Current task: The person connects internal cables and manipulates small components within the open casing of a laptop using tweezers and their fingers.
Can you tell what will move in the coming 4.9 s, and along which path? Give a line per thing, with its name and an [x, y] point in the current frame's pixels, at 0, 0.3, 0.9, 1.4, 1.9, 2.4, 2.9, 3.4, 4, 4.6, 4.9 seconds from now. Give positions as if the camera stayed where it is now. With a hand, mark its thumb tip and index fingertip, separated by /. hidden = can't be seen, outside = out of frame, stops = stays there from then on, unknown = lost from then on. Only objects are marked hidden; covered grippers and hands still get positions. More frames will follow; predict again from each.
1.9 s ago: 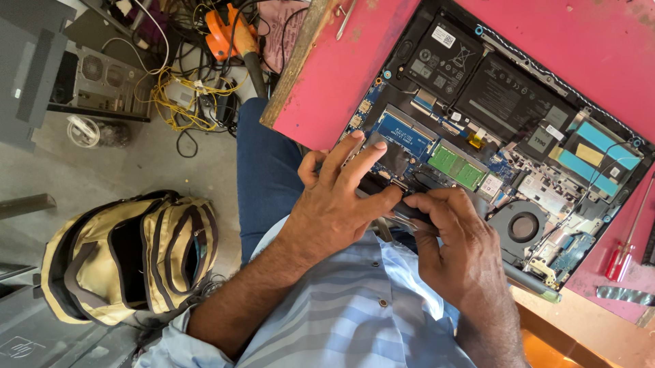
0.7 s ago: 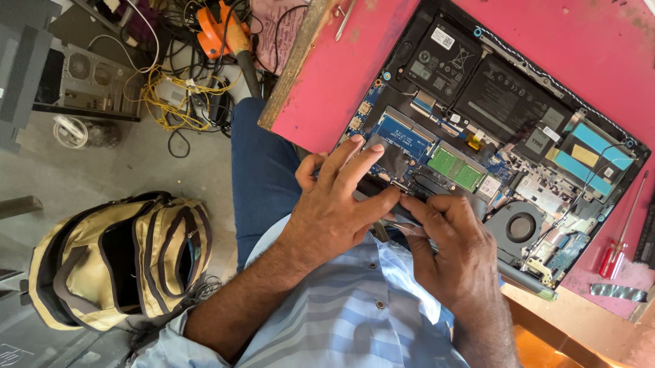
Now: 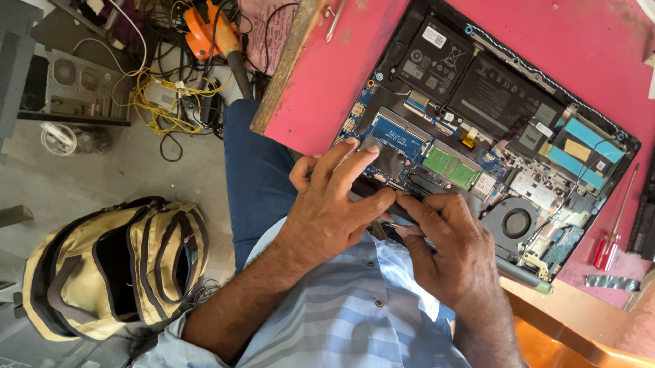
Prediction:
left hand: [388, 211]/[393, 196] [392, 215]/[393, 193] [393, 213]/[390, 196] [391, 210]/[389, 195] [392, 210]/[391, 194] [394, 210]/[392, 194] [394, 211]/[396, 195] [391, 209]/[396, 196] [394, 211]/[385, 180] [394, 212]/[377, 179] [395, 210]/[374, 178]
right hand: [401, 230]/[403, 195] [456, 215]/[445, 188] [430, 217]/[429, 202] [426, 216]/[423, 207] [423, 217]/[423, 209] [423, 213]/[421, 206] [420, 214]/[421, 208] [421, 215]/[422, 206] stops

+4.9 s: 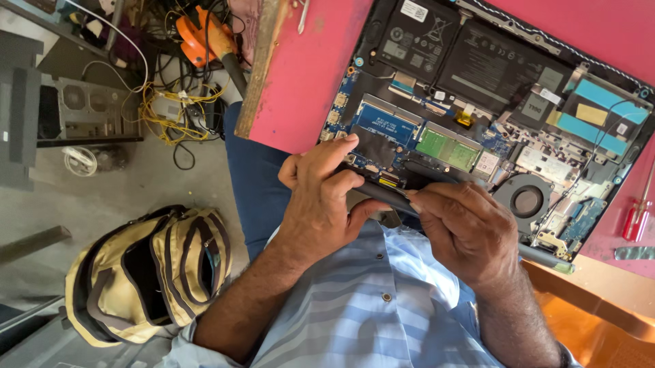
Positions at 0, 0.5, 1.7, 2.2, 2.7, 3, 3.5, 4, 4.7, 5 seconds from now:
left hand: [390, 203]/[359, 174] [388, 204]/[353, 173] [385, 203]/[352, 173] [383, 205]/[365, 169] [383, 204]/[366, 170] [383, 203]/[366, 171] [382, 202]/[365, 171] [384, 202]/[367, 170] [383, 203]/[376, 175] [387, 203]/[377, 177]
right hand: [416, 203]/[416, 193] [417, 200]/[417, 194] [413, 196]/[411, 191] [415, 196]/[414, 188] [417, 196]/[405, 184] [412, 190]/[408, 182] [413, 188]/[407, 181] [413, 187]/[403, 180] [412, 191]/[400, 179] [416, 194]/[404, 180]

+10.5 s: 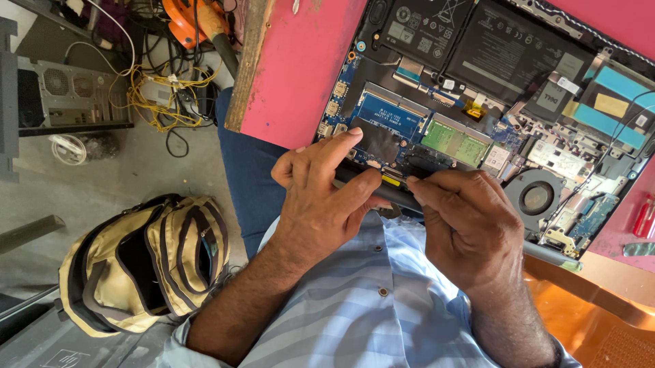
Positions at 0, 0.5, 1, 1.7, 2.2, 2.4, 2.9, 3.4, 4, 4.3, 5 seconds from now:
left hand: [388, 198]/[379, 178] [389, 201]/[378, 177] [392, 210]/[365, 175] [297, 184]/[284, 178] [306, 177]/[288, 162] [306, 177]/[288, 161] [308, 180]/[291, 163] [309, 177]/[291, 166] [347, 253]/[296, 216] [376, 223]/[343, 161] [367, 201]/[359, 146]
right hand: [421, 192]/[413, 181] [440, 199]/[431, 191] [440, 199]/[427, 191] [424, 193]/[421, 185] [422, 190]/[418, 183] [419, 189]/[418, 181] [415, 187]/[413, 180] [413, 181]/[412, 175] [423, 193]/[415, 182] [422, 192]/[417, 179] [426, 186]/[419, 172]

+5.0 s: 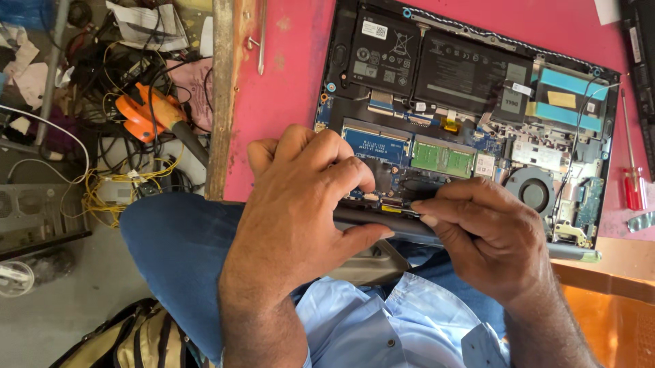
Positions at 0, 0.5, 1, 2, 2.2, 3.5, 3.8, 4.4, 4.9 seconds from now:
left hand: [385, 242]/[365, 187] [387, 245]/[369, 198] [385, 246]/[366, 212] [378, 231]/[365, 214] [377, 234]/[363, 216] [371, 242]/[355, 228] [372, 243]/[355, 228] [371, 242]/[355, 228] [384, 227]/[369, 208]
right hand: [432, 214]/[422, 202] [427, 220]/[421, 208] [426, 219]/[420, 206] [424, 216]/[421, 203] [428, 217]/[425, 204] [435, 224]/[429, 216] stops

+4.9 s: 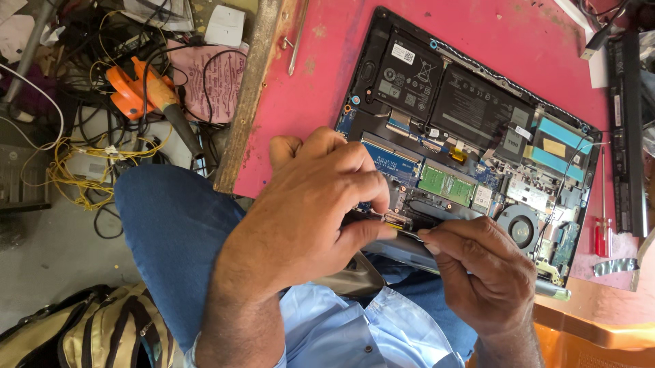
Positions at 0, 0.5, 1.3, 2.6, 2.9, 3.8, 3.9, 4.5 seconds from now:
left hand: [389, 237]/[377, 216] [394, 219]/[368, 209] [372, 195]/[373, 188] [376, 211]/[365, 192] [368, 208]/[367, 191] [371, 213]/[368, 202] [374, 218]/[368, 202] [374, 221]/[370, 203]

